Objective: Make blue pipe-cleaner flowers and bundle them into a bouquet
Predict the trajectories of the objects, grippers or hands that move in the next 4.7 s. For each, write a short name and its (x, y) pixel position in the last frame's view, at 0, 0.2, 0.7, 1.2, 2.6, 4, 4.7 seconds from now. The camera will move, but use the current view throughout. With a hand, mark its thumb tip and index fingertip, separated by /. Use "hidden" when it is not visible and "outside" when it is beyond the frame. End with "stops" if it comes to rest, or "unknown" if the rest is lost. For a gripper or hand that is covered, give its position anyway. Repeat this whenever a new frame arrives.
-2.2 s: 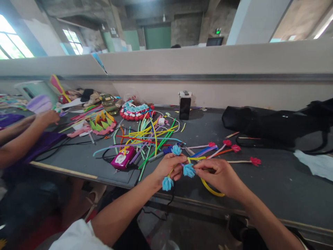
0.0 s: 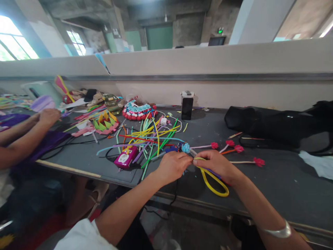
bunch of blue pipe-cleaner flowers: (187, 157) (188, 161) (189, 168) (188, 159) (188, 170) (183, 166) (181, 163)
left hand: (190, 163)/(192, 163) (191, 167)/(191, 167) (189, 168)/(194, 168) (190, 164)/(195, 153) (193, 176)/(194, 177) (189, 168)/(189, 168) (188, 162)/(186, 164)

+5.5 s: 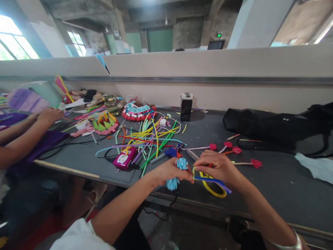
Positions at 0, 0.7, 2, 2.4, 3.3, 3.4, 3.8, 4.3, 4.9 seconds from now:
bunch of blue pipe-cleaner flowers: (185, 174) (179, 162) (178, 161) (185, 174) (181, 163) (182, 168) (186, 171) (178, 160) (185, 168)
left hand: (192, 179)/(193, 180) (186, 163)/(187, 162) (185, 157)/(185, 161) (195, 180)/(192, 179) (190, 165)/(188, 167) (193, 171)/(191, 174) (194, 177)/(190, 179) (186, 158)/(186, 160) (192, 174)/(188, 174)

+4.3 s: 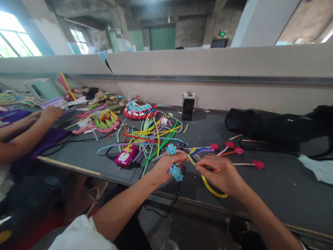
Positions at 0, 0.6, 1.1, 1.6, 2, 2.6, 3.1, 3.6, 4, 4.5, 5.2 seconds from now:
bunch of blue pipe-cleaner flowers: (180, 159) (187, 167) (181, 164) (185, 167) (179, 161) (185, 172) (178, 161) (184, 169) (192, 194) (182, 164) (181, 158)
left hand: (187, 157)/(187, 160) (193, 173)/(189, 173) (188, 162)/(189, 165) (191, 173)/(188, 173) (186, 158)/(186, 160) (192, 180)/(189, 179) (186, 158)/(185, 159) (193, 170)/(193, 172) (195, 200)/(196, 200) (191, 164)/(189, 166) (186, 154)/(185, 155)
right hand: (198, 166)/(197, 171) (200, 169)/(199, 173) (197, 165)/(194, 167) (198, 169)/(198, 174) (196, 167)/(194, 171) (197, 169)/(196, 171) (195, 166)/(194, 170) (200, 166)/(196, 165) (200, 162)/(199, 165) (209, 155)/(203, 140) (198, 160)/(199, 164)

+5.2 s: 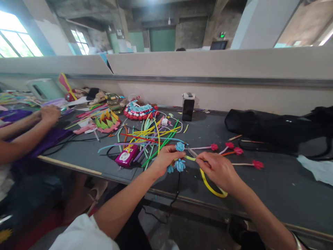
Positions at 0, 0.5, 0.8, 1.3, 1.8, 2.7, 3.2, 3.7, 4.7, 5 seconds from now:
bunch of blue pipe-cleaner flowers: (182, 158) (198, 160) (195, 191) (196, 226) (208, 242) outside (211, 247) outside (185, 150) (184, 149)
left hand: (187, 154)/(186, 155) (193, 192)/(195, 185) (197, 207)/(201, 197) outside/(214, 237) outside outside outside outside (187, 147)/(186, 149) (187, 146)/(185, 145)
right hand: (199, 160)/(199, 163) (218, 173)/(213, 174) (217, 218)/(209, 213) outside/(190, 248) outside/(234, 247) outside/(214, 245) outside/(222, 230) (211, 237)/(207, 218) (199, 156)/(198, 148) (187, 167)/(186, 165)

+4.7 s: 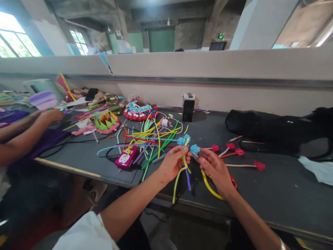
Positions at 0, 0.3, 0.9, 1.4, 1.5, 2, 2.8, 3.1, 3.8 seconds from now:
bunch of blue pipe-cleaner flowers: (186, 153) (185, 152) (190, 154) (196, 164) (196, 165) (188, 179) (197, 177) (189, 179) (199, 195)
left hand: (188, 149)/(187, 152) (188, 148)/(186, 148) (196, 167)/(204, 165) (194, 166)/(198, 166) (195, 166)/(198, 168) (202, 171)/(200, 177) (197, 179)/(197, 182) (198, 170)/(198, 176) (203, 197)/(203, 202)
right hand: (200, 159)/(198, 150) (189, 170)/(187, 167) (199, 169)/(200, 171) (200, 170)/(198, 168) (199, 171)/(198, 169) (202, 170)/(202, 172) (210, 179)/(206, 178) (209, 183)/(203, 180) (214, 188)/(211, 191)

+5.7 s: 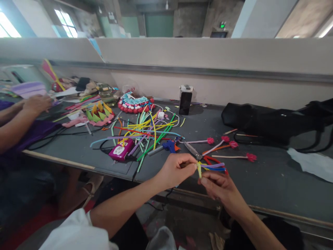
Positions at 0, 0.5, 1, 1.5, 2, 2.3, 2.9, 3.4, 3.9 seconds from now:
bunch of blue pipe-cleaner flowers: (194, 167) (192, 186) (195, 184) (186, 184) (196, 192) (190, 181) (194, 191) (189, 179) (195, 195)
left hand: (198, 167)/(198, 171) (204, 187)/(203, 192) (203, 184)/(202, 190) (203, 174)/(202, 179) (208, 191)/(207, 198) (202, 172)/(201, 177) (204, 194)/(204, 201) (200, 170)/(199, 177) (205, 199)/(207, 209)
right hand: (202, 179)/(199, 185) (206, 177)/(204, 181) (220, 191)/(215, 189) (212, 183)/(203, 178) (216, 181)/(211, 181) (215, 187)/(207, 182) (210, 179)/(205, 179) (211, 184)/(203, 180) (213, 185)/(208, 186)

